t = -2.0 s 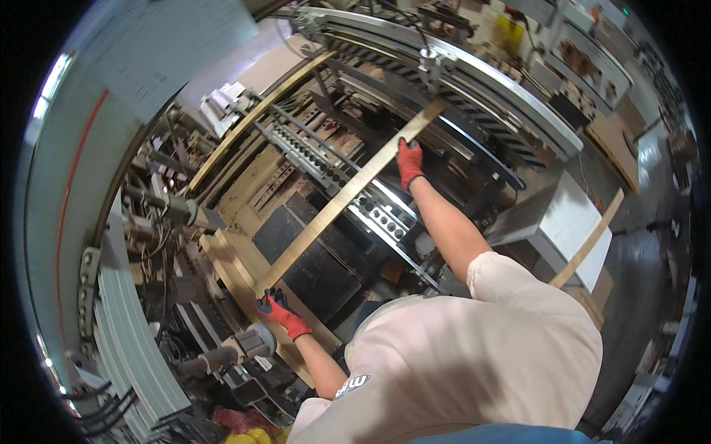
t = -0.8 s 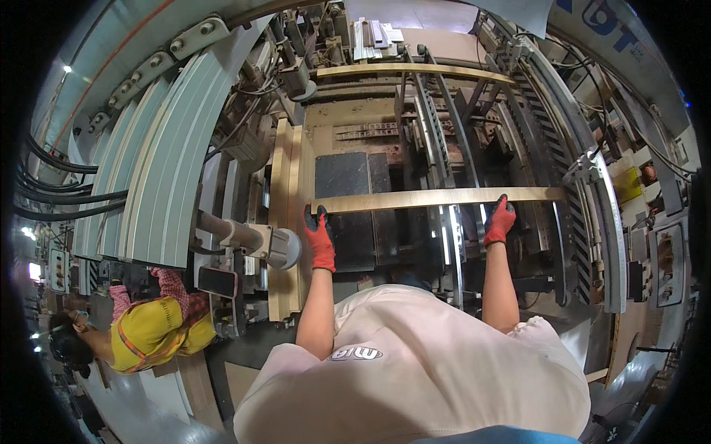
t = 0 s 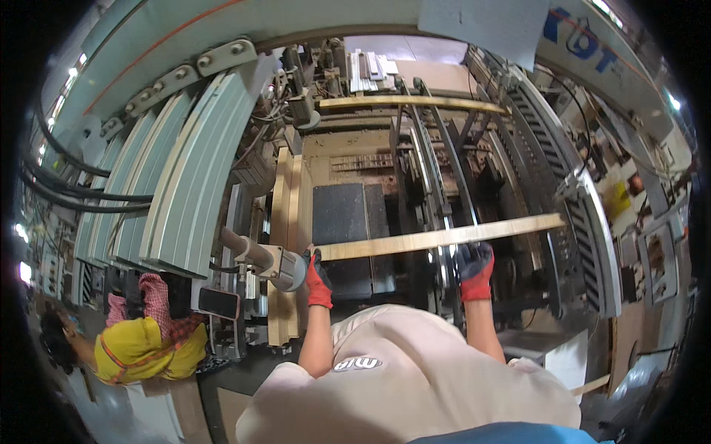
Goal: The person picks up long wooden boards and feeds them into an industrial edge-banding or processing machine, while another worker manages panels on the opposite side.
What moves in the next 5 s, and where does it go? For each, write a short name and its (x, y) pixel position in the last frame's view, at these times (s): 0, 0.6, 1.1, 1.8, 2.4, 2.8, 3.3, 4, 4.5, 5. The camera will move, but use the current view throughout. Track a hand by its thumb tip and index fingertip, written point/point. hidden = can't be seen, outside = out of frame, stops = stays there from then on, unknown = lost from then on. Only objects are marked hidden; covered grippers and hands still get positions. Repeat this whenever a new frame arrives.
long narrow wooden board: (442, 238) (438, 232) (553, 260) (467, 244) (436, 239) (433, 217) (451, 215) stops
left hand: (314, 251)/(314, 245) (288, 271)/(294, 265) (389, 281)/(398, 267) (330, 237)/(338, 225) (295, 247)/(299, 244) (289, 237)/(294, 237) (312, 230)/(302, 227) (305, 225)/(306, 224) (311, 223)/(306, 231) (308, 224)/(300, 229)
right hand: (487, 241)/(480, 240) (482, 222)/(479, 229) (590, 251)/(585, 234) (510, 304)/(521, 277) (478, 237)/(501, 228) (484, 204)/(495, 223) (501, 202)/(510, 218) (498, 200)/(508, 217) (472, 216)/(480, 225) (472, 215)/(480, 220)

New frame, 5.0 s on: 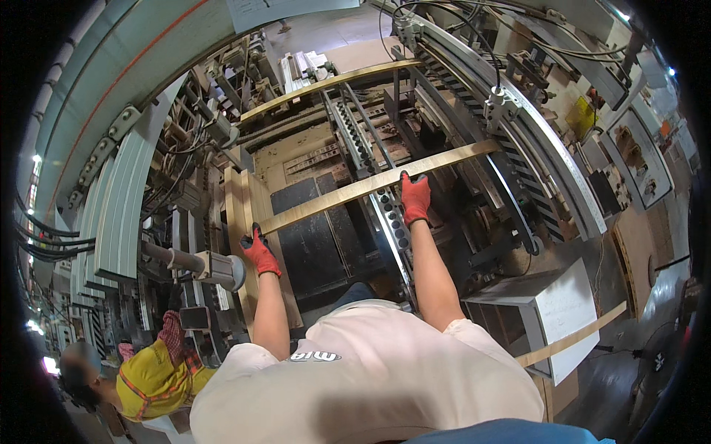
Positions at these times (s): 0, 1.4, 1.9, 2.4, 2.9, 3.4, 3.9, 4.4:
long narrow wooden board: (380, 180) (340, 219) (308, 224) (253, 237) (255, 238) (243, 243) (249, 237) (255, 230)
left hand: (255, 226)/(251, 233) (299, 285)/(281, 270) (305, 328)/(294, 322) (277, 281)/(263, 285) (271, 284)/(257, 285) (263, 285)/(250, 292) (317, 288)/(303, 284) (314, 289)/(309, 285)
right hand: (403, 173)/(418, 177) (419, 178)/(421, 180) (417, 179)/(420, 182) (418, 178)/(421, 182) (417, 178)/(420, 181) (415, 178)/(418, 182) (420, 206)/(424, 204) (517, 331)/(537, 338)

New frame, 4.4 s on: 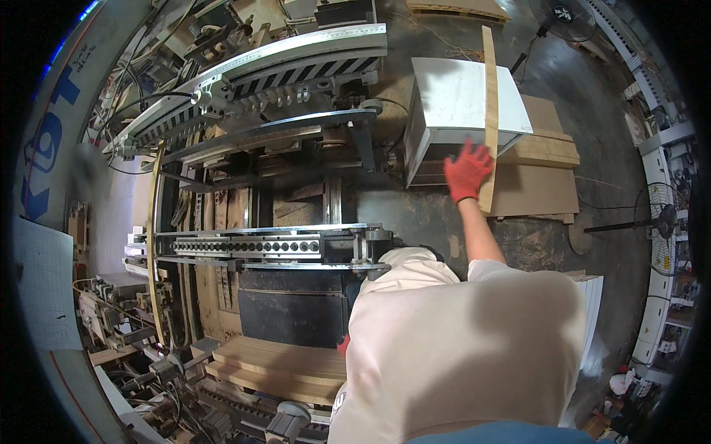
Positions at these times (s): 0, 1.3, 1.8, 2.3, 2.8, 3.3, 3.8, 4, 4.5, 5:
long narrow wooden board: (491, 117) (291, 244) (237, 248) (233, 250) (233, 265) (237, 279) (235, 281) (236, 281) (251, 283) (257, 213)
left hand: (341, 333)/(336, 335) (285, 381)/(283, 373) (262, 376)/(262, 373) (256, 374)/(260, 375) (260, 372)/(262, 375) (263, 366)/(265, 372) (261, 368)/(264, 375) (261, 368)/(264, 374) (275, 372)/(272, 375) (296, 343)/(295, 335)
right hand: (453, 159)/(470, 141) (332, 168)/(326, 163) (248, 195)/(260, 170) (248, 192)/(260, 165) (245, 192)/(258, 168) (248, 198)/(260, 176) (247, 199)/(257, 178) (248, 198)/(256, 179) (259, 198)/(258, 188) (250, 253)/(243, 238)

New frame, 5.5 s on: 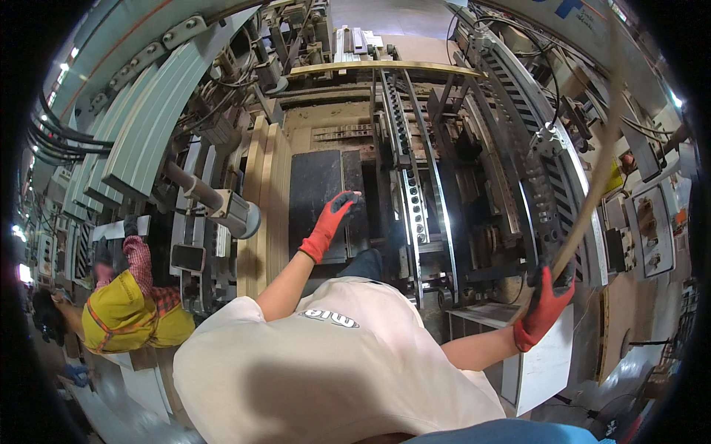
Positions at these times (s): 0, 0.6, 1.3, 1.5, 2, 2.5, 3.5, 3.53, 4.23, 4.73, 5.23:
long narrow wooden board: (608, 155) (422, 253) (419, 173) (424, 172) (421, 172) (413, 170) (414, 171) (414, 171) (419, 172) (414, 172) (393, 190)
left hand: (352, 200)/(360, 194) (270, 178)/(275, 177) (266, 183)/(274, 182) (268, 183)/(270, 184) (277, 182)/(276, 183) (273, 184)/(270, 183) (274, 185)/(272, 186) (274, 185)/(272, 186) (277, 185)/(275, 188) (337, 199)/(328, 168) (329, 218)/(321, 196)
right hand: (544, 270)/(565, 257) (444, 274)/(449, 247) (434, 178)/(463, 178) (435, 175)/(465, 177) (440, 177)/(470, 177) (439, 175)/(467, 175) (442, 177)/(470, 175) (442, 177)/(469, 175) (444, 177)/(469, 174) (446, 177)/(471, 180) (465, 182)/(485, 183)

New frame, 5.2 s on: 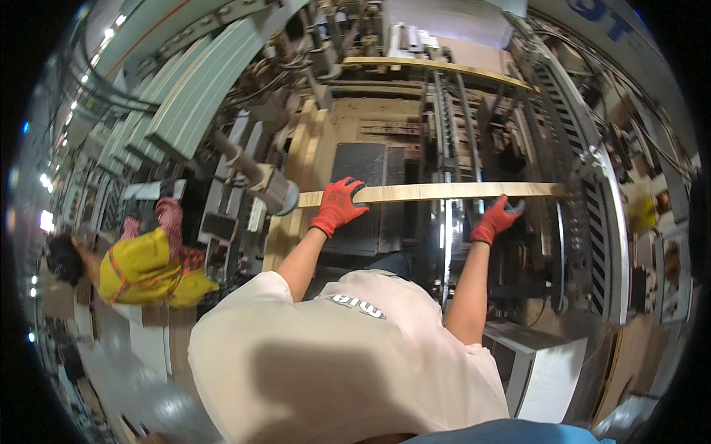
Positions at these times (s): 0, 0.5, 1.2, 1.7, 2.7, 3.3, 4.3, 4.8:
long narrow wooden board: (433, 191) (396, 210) (314, 183) (302, 181) (331, 191) (343, 175) (301, 167) (301, 167)
left hand: (366, 210)/(362, 186) (327, 269)/(318, 253) (309, 233)/(297, 240) (295, 227)/(279, 218) (347, 279)/(330, 264) (353, 254)/(339, 252) (312, 234)/(300, 226) (350, 226)/(341, 222)
right hand: (504, 194)/(524, 198) (507, 193)/(518, 196) (503, 193)/(509, 192) (504, 193)/(509, 191) (475, 198)/(493, 187) (478, 202)/(496, 188) (478, 205)/(495, 193) (478, 211)/(493, 197)

